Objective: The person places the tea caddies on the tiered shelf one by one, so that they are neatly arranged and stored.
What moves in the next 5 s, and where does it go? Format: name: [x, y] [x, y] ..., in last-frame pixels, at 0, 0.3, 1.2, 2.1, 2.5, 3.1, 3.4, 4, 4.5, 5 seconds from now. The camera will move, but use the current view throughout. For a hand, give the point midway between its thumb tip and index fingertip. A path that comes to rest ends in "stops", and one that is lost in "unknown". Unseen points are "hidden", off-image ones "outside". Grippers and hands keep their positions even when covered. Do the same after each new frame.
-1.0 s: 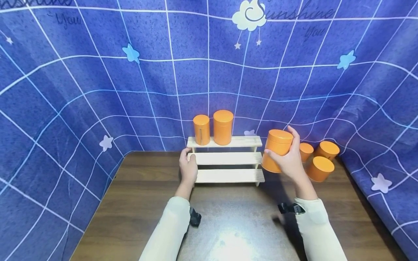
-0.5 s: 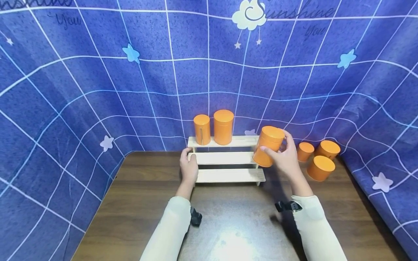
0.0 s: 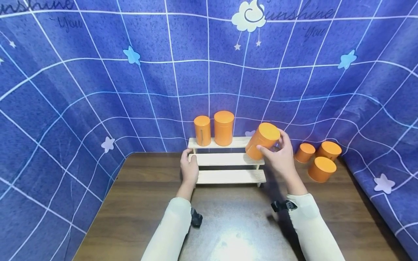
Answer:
tall orange tea caddy: [263, 141] [256, 137] [248, 132] [247, 128] stops
right hand: [262, 137] [255, 134] [248, 132] [246, 134] [247, 135] [247, 135] [247, 135] [252, 136] [259, 143] [275, 145]

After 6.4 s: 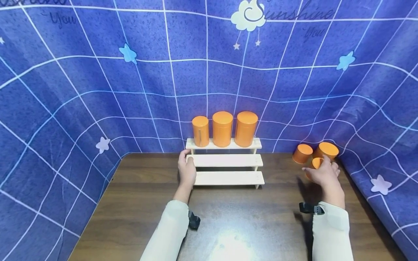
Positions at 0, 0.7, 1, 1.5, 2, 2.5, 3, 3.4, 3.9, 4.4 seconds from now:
short wide orange tea caddy: [319, 169] [318, 169] [314, 163] [306, 156] [295, 151] [282, 151] [271, 154] [260, 157] [246, 161] [235, 163]
right hand: [311, 163] [317, 166] [313, 159] [305, 152] [294, 148] [279, 148] [267, 150] [257, 153] [243, 157] [230, 161]

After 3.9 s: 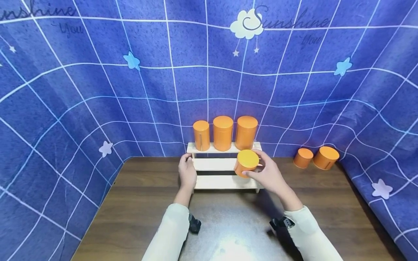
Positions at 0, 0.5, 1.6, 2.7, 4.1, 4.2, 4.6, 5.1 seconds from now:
short wide orange tea caddy: [246, 164] [235, 166] [223, 167] [216, 164] [207, 160] stops
right hand: [243, 161] [230, 164] [219, 164] [212, 165] [205, 167] [205, 167] [204, 168] [203, 170]

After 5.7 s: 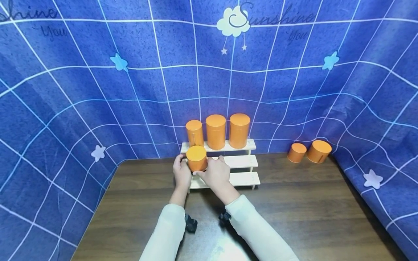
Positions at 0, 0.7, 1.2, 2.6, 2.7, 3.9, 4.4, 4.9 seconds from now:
right hand: [197, 169] [198, 170] [204, 166] [238, 158] [242, 156] [277, 149] [283, 150] [288, 151]

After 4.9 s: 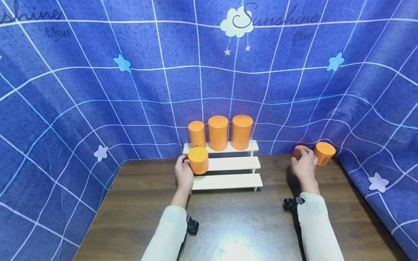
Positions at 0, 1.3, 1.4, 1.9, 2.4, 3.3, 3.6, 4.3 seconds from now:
small orange tea caddy: [300, 154] [300, 158] [300, 158] [295, 150] [290, 144] [278, 142] [274, 142] [266, 142]
right hand: [291, 153] [295, 155] [295, 155] [294, 145] [289, 139] [276, 137] [272, 137] [264, 140]

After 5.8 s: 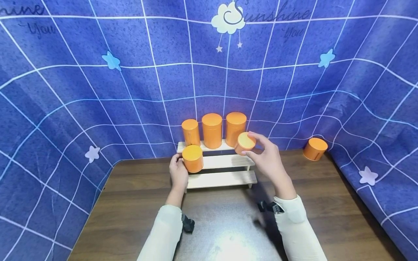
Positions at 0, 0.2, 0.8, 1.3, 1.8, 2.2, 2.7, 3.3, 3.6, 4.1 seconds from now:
small orange tea caddy: [245, 144] [244, 144] [239, 146] [232, 149] [228, 152] [224, 154] [220, 158] [217, 158] stops
right hand: [240, 144] [240, 144] [235, 146] [228, 149] [224, 151] [220, 154] [218, 160] [214, 159] [214, 157] [215, 155]

